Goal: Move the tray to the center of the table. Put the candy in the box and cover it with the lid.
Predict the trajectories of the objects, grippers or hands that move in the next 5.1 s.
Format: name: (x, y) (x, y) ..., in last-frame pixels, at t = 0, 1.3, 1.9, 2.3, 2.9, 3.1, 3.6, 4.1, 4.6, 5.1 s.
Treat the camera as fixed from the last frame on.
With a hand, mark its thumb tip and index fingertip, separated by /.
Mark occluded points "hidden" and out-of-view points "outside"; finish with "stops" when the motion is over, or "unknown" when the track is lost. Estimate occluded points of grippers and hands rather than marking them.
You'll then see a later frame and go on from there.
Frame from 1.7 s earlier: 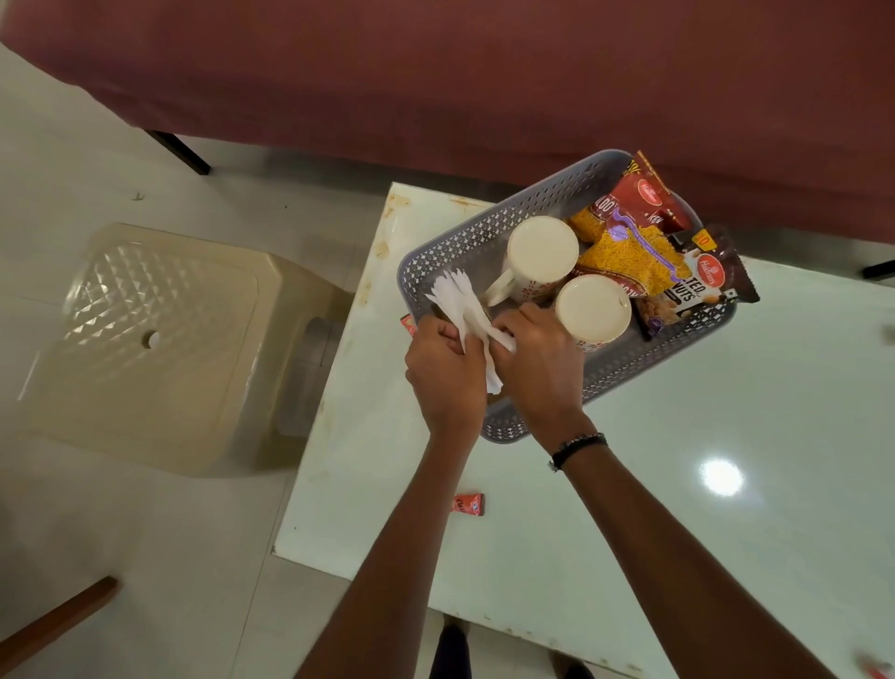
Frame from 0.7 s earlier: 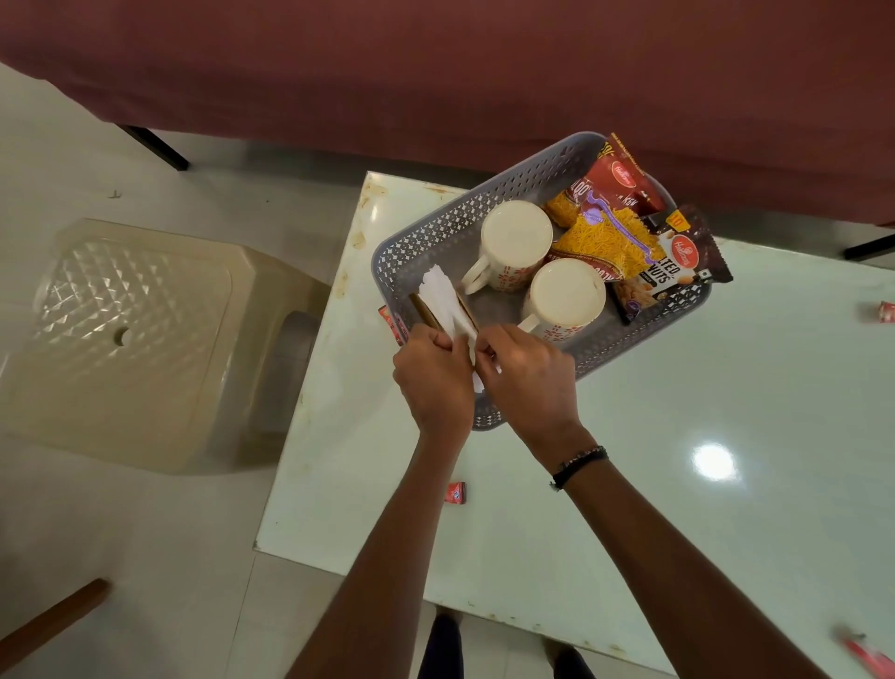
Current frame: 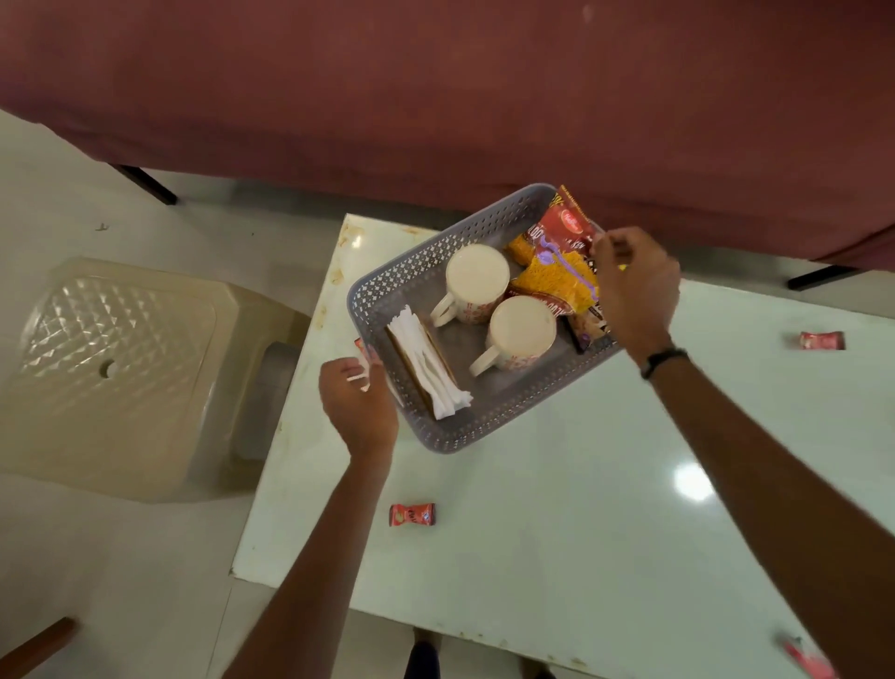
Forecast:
grey plastic basket tray: (496, 316) (689, 435) (681, 496) (676, 487) (696, 478) stops
left hand: (376, 357)/(358, 359) (481, 418)/(504, 436) (521, 463)/(527, 459) (525, 453)/(534, 451) (549, 440)/(556, 438) (548, 440)/(554, 436) (615, 445)/(616, 423) outside outside outside
right hand: (606, 235)/(600, 242) outside (859, 532)/(851, 546) (847, 520)/(820, 521) (868, 517)/(833, 508) (854, 527)/(825, 509) outside outside outside outside

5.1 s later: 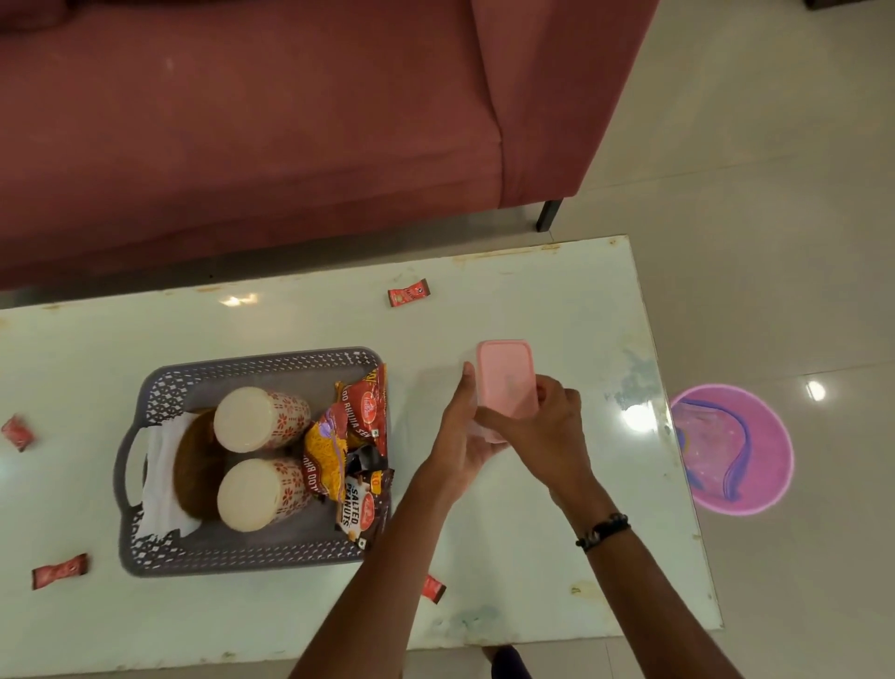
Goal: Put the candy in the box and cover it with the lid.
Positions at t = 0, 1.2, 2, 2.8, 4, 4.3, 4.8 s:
pink lid: (506, 379) (556, 386) (592, 384) stops
clear plastic box: (498, 406) (511, 353) (502, 405) stops
red wrapped candy: (432, 588) (432, 588) (432, 588) hidden (508, 412) stops
red wrapped candy: (408, 293) (408, 293) (408, 293) (408, 293) (408, 293) (415, 291) (446, 311)
left hand: (476, 367)/(507, 373) (485, 387)/(480, 371) (489, 436)/(484, 433) (446, 548)/(458, 537) (454, 386)/(454, 384) (408, 317)/(408, 288) (431, 321)/(431, 286)
right hand: (473, 412)/(525, 378) (531, 406)/(553, 376) (592, 409)/(602, 406) (475, 497)/(476, 476) (506, 406)/(510, 386) (488, 366)/(481, 359) (520, 389)/(509, 379)

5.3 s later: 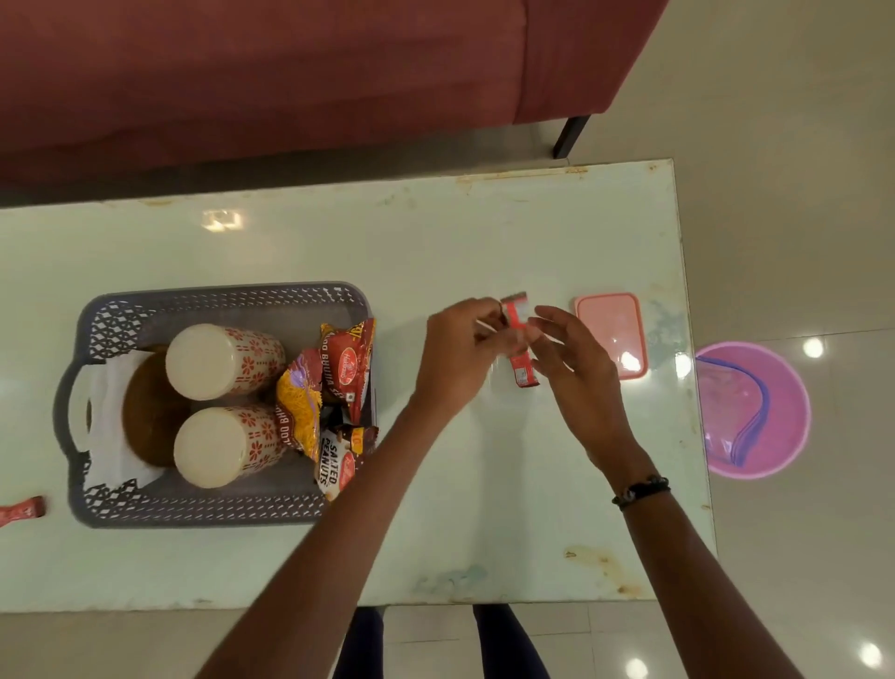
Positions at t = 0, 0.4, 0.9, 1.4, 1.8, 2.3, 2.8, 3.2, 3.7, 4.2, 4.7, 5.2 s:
pink lid: (611, 333) (611, 333) (611, 333) (611, 333) (611, 333) (611, 333) (611, 333) (611, 333) (611, 333) (609, 330) (601, 339) (542, 342)
red wrapped candy: (515, 315) (526, 349) (526, 349) (526, 349) (526, 349) (526, 349) (526, 349) (526, 349) (526, 349) (526, 349) (526, 349) hidden
red wrapped candy: (21, 511) (21, 511) (21, 511) (14, 509) outside outside outside (348, 380) (513, 390) (513, 390) (513, 390) hidden
red wrapped candy: outside outside outside outside outside (9, 423) (39, 418) (394, 381) (581, 393) (520, 367) (520, 367) hidden
left hand: (523, 333)/(518, 323) (470, 352)/(477, 348) (43, 441)/(64, 434) outside/(10, 513) outside outside outside (364, 382)/(362, 374) (498, 376)/(494, 356) (478, 372)/(475, 339) (483, 368)/(477, 325) (483, 366)/(477, 316)
right hand: (535, 332)/(531, 313) (540, 347)/(534, 333) (121, 419)/(102, 413) outside outside (24, 445)/outside outside (371, 388)/(369, 372) (584, 392)/(586, 389) (591, 354)/(611, 330) (582, 343)/(623, 328) (523, 358)/(555, 316)

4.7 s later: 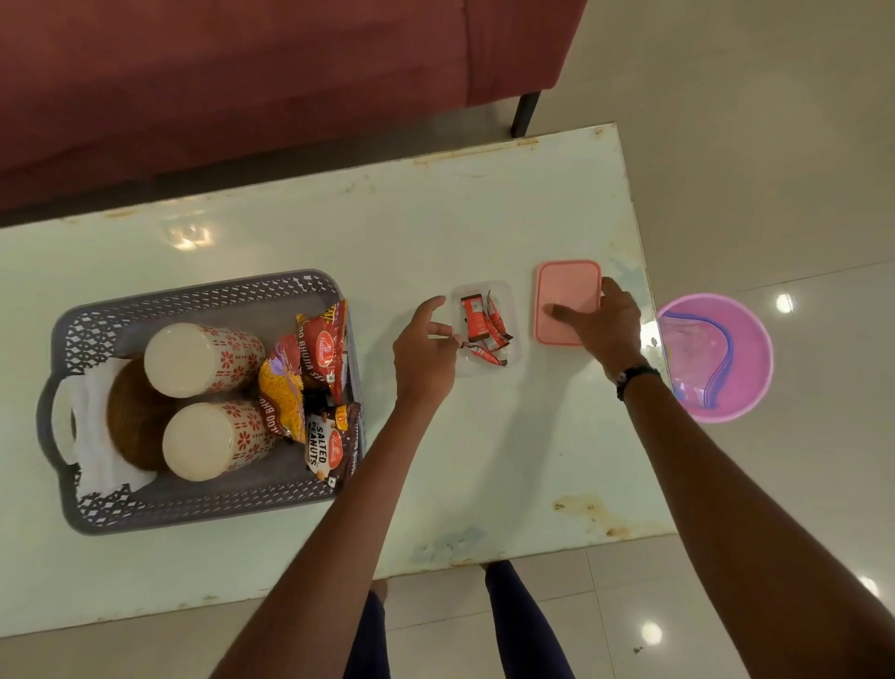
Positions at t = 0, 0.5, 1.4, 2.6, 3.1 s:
pink lid: (568, 302) (511, 309) (484, 308) (484, 325) (420, 368)
clear plastic box: (482, 328) (479, 323) (476, 329) (481, 340) (417, 379)
left hand: (456, 338)/(446, 299) (456, 336)/(445, 290) (448, 323)/(450, 294) (469, 354)/(454, 348) (466, 454)/(445, 402)
right hand: (547, 305)/(586, 287) (491, 323)/(518, 281) (465, 332)/(484, 284) (515, 344)/(517, 333) (453, 395)/(453, 364)

